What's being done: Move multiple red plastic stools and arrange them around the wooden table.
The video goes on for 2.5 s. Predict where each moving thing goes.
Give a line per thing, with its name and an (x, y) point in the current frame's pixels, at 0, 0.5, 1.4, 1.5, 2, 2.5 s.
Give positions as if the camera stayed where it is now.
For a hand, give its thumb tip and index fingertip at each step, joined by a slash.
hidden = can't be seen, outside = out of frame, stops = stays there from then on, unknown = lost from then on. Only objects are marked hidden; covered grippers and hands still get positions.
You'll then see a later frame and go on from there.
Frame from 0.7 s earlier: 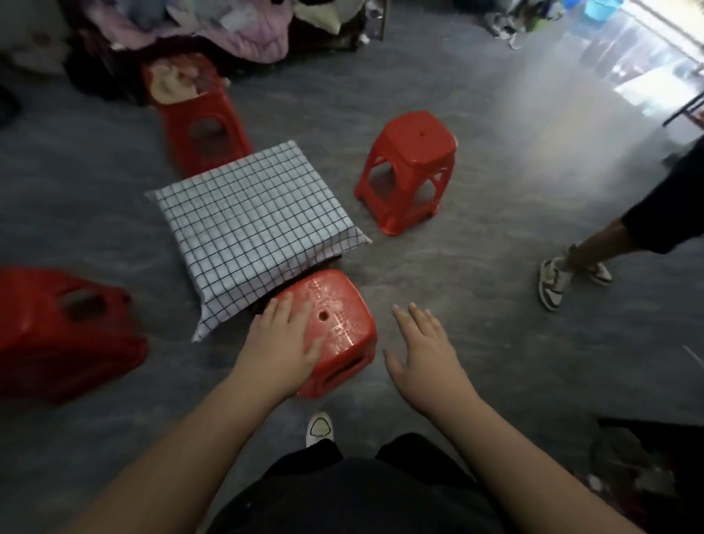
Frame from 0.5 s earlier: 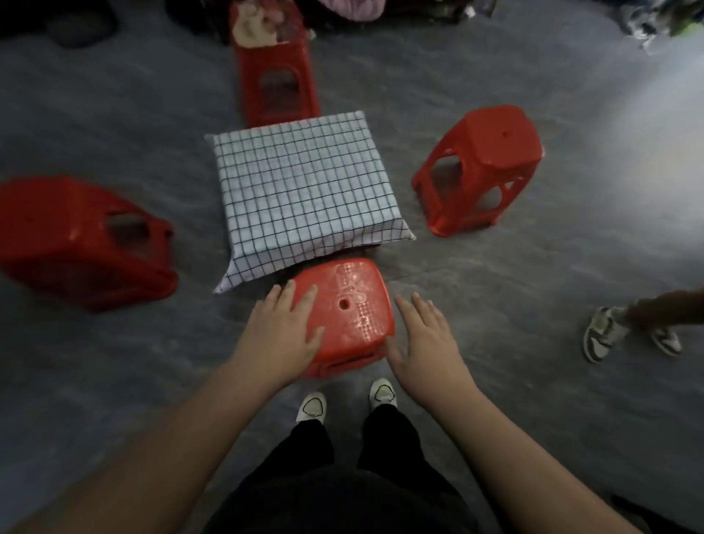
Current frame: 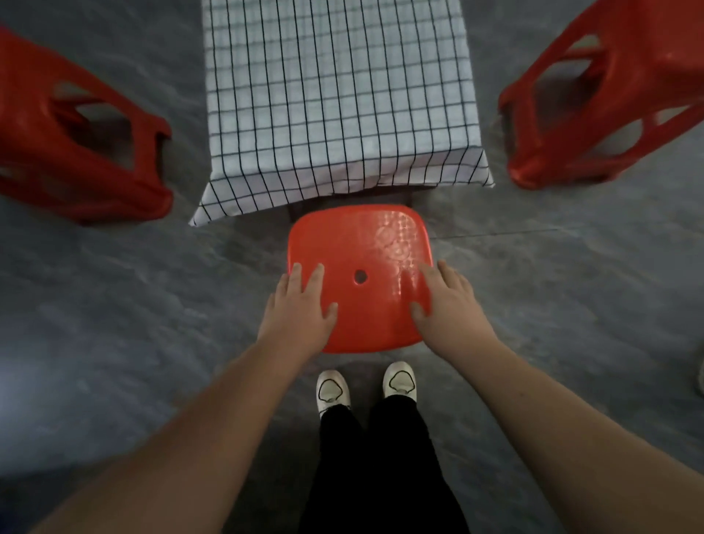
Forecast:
red plastic stool: (361, 277) (360, 277) (363, 401) (366, 414) (365, 432) (364, 434)
left hand: (334, 299)/(315, 259) (341, 301)/(302, 258) (337, 430)/(284, 372) (340, 442)/(289, 386) (343, 457)/(300, 408) (341, 459)/(302, 413)
right hand: (415, 304)/(424, 263) (392, 291)/(414, 247) (407, 419)/(439, 365) (409, 431)/(440, 378) (401, 448)/(425, 401) (397, 451)/(419, 407)

